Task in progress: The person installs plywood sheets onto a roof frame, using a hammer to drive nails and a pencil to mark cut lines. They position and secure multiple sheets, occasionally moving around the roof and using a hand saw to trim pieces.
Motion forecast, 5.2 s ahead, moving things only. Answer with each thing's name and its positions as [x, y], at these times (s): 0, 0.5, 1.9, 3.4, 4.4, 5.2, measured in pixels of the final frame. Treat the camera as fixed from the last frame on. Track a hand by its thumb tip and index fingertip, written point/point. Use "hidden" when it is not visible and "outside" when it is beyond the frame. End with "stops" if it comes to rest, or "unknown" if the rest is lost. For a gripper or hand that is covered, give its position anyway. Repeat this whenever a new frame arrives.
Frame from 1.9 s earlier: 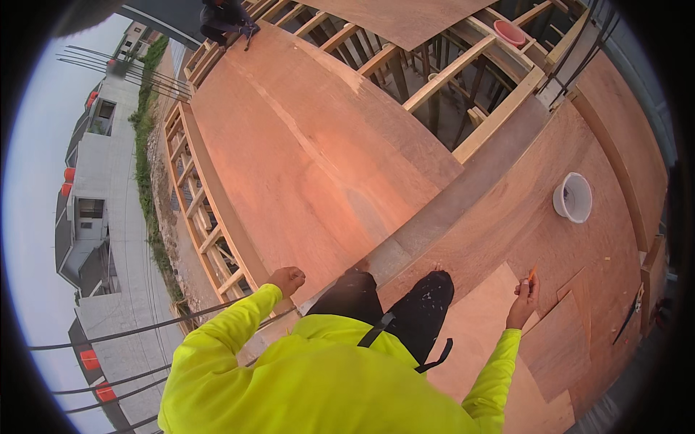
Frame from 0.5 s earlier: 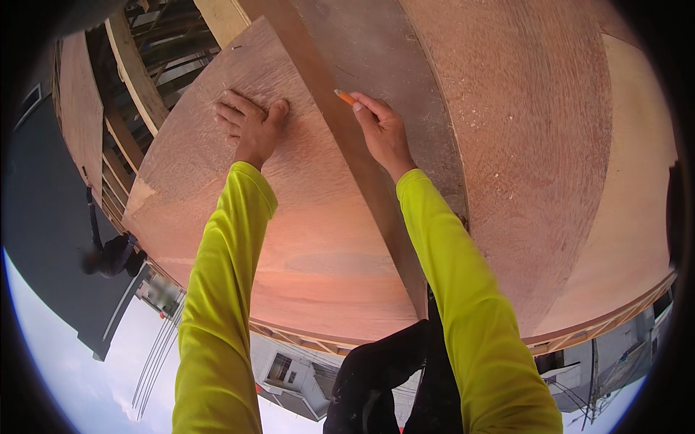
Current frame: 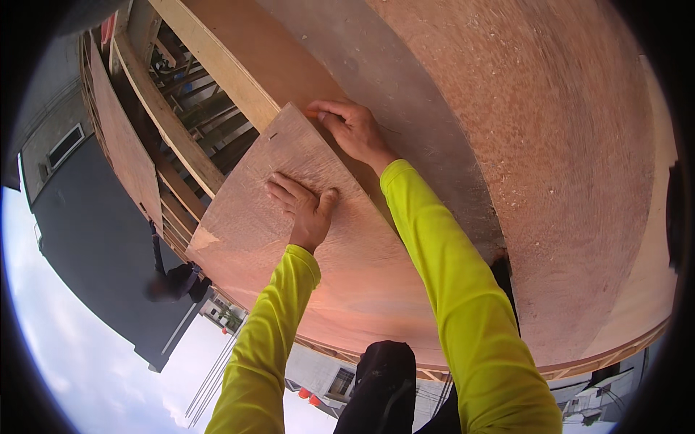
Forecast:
orange pencil: [312, 113] [323, 131] hidden [425, 275] [446, 297] [465, 336]
left hand: [334, 188]/[275, 175] [341, 188]/[273, 167] [363, 185]/[290, 163] [308, 174]/[279, 146] [424, 269]/[395, 239] [406, 251]/[385, 217]
right hand: [322, 114]/[312, 107] [332, 125]/[323, 117] [363, 128]/[353, 119] [433, 273]/[427, 274] [452, 297]/[447, 293] [470, 334]/[466, 336]

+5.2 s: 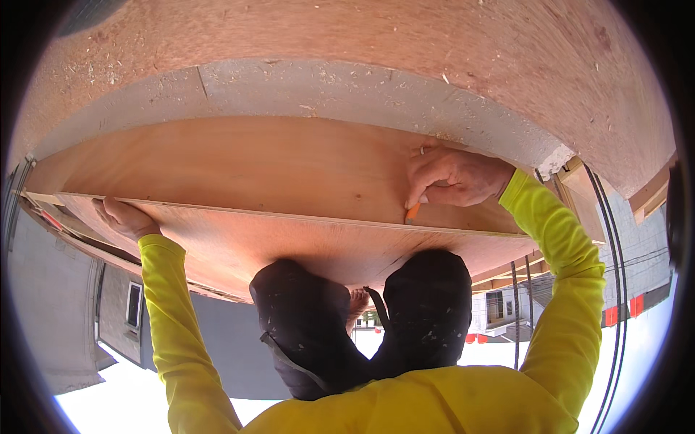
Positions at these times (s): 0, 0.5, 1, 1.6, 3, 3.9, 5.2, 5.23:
orange pencil: [414, 210] [472, 217] [514, 224] hidden hidden hidden [374, 205] [412, 220]
left hand: [105, 194]/[98, 186] [102, 192]/[101, 181] [98, 194]/[95, 190] [95, 193]/[94, 189] [90, 198]/[93, 189] [127, 193]/[107, 189] [141, 191]/[118, 185] [139, 190]/[116, 185]
right hand: [423, 199]/[415, 210] [483, 205]/[475, 217] [519, 223]/[518, 223] [519, 229]/[530, 226] [542, 235]/[551, 233] [248, 180]/[262, 171] [347, 201]/[370, 191] [378, 213]/[403, 200]

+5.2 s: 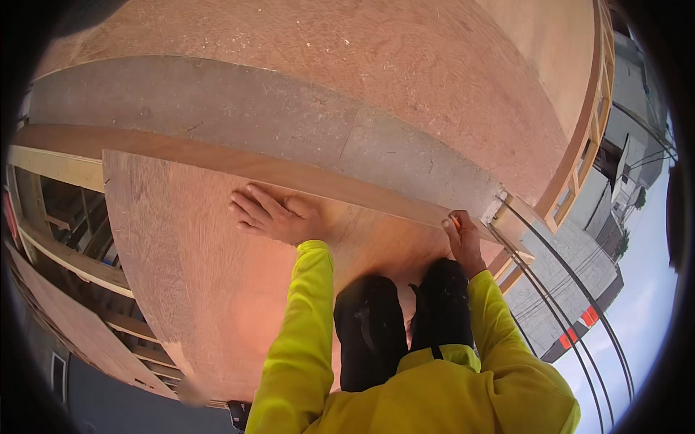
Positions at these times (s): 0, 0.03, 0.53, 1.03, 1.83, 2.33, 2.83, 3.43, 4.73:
orange pencil: [455, 221] [463, 230] [442, 247] [460, 287] [453, 280] [427, 322] [377, 346] [372, 347] [427, 304]
left hand: [295, 197]/[259, 182] [291, 196]/[255, 181] [316, 183]/[282, 165] [408, 230]/[406, 204] [417, 218]/[414, 194] [417, 289]/[433, 273] [409, 297]/[432, 283] [408, 308]/[430, 293] [445, 297]/[448, 286]
right hand: [445, 221]/[449, 218] [449, 230]/[455, 225] [440, 244]/[457, 230] [460, 285]/[463, 281] [457, 278]/[452, 276] [427, 322]/[430, 320] [380, 344]/[379, 343] [376, 344]/[371, 344] [426, 305]/[426, 302]

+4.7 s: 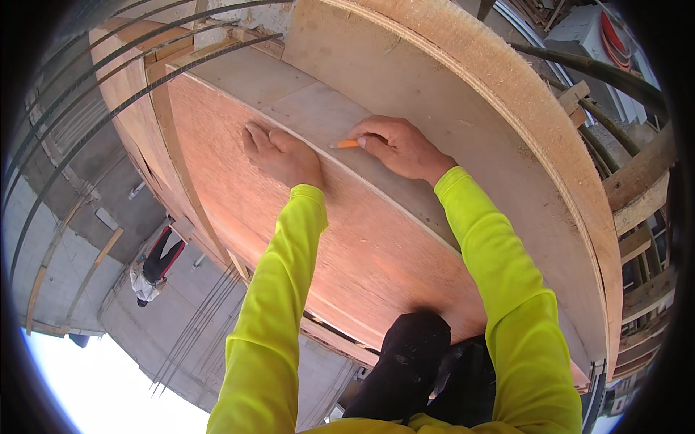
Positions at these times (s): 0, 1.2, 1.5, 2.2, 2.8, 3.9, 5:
orange pencil: [347, 143] [287, 117] [276, 111] [275, 114] [266, 105] [410, 214] [448, 243]
left hand: [269, 132]/[253, 123] [269, 136]/[253, 125] [271, 138]/[252, 126] [271, 136]/[251, 126] [274, 137]/[252, 127] [263, 139]/[252, 129] [408, 241]/[372, 223]
right hand: [366, 141]/[359, 139] [295, 113]/[297, 111] [284, 108]/[289, 108] [280, 109]/[283, 108] [272, 100]/[275, 100] [415, 211]/[418, 213] [456, 242]/[455, 237]

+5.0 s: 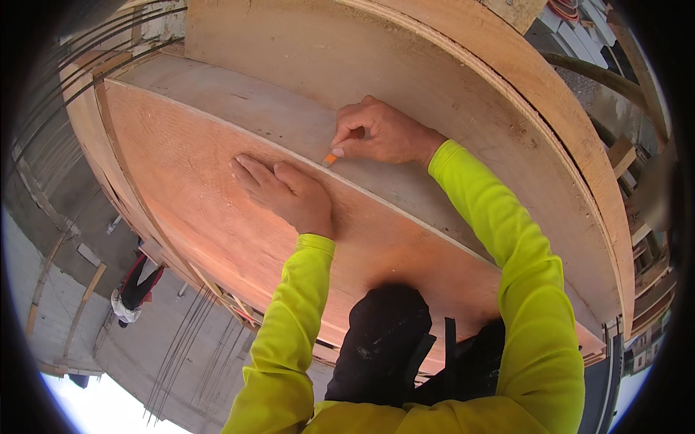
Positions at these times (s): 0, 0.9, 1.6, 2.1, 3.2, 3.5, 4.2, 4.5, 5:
orange pencil: [331, 158] [435, 226] [508, 271] [510, 259] [522, 285] [526, 288] [555, 308] stops
left hand: [276, 162]/[243, 154] [260, 162]/[231, 152] [257, 160]/[229, 151] [264, 150]/[246, 145] [465, 281]/[418, 248] [474, 283]/[414, 245] [460, 286]/[395, 245] [458, 273]/[400, 239] [471, 259]/[424, 234]
right hand: [340, 154]/[342, 151] [449, 227]/[450, 226] [514, 270]/[515, 269] [513, 262]/[512, 260] [526, 281]/[524, 277] [531, 286]/[531, 283] [558, 306]/[557, 305] [557, 304]/[555, 304] [560, 296]/[558, 294]

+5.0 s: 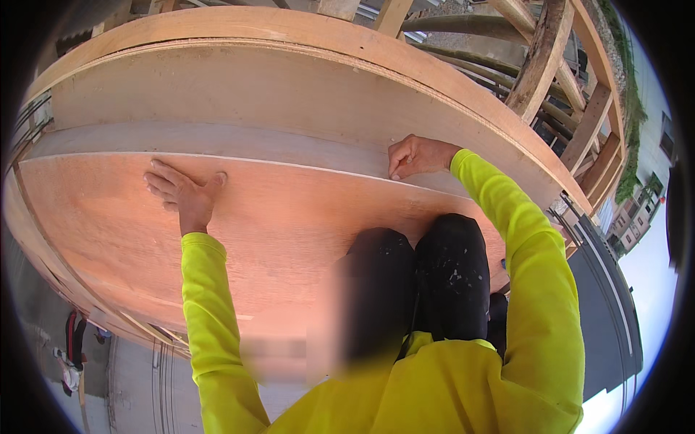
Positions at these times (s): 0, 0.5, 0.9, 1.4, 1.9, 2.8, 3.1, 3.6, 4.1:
orange pencil: [400, 193] [412, 195] [420, 196] [459, 206] [495, 198] [486, 198] [452, 202] hidden hidden
left hand: [219, 173]/[154, 163] [344, 202]/[267, 179] [346, 202]/[274, 184] unknown
right hand: [396, 178]/[395, 178] [386, 181]/[384, 180] [424, 193]/[424, 194] [460, 204]/[461, 204] [500, 199]/[502, 196] [489, 194]/[487, 192] [457, 199]/[451, 198] [496, 212]/[495, 210] [520, 217]/[520, 218]

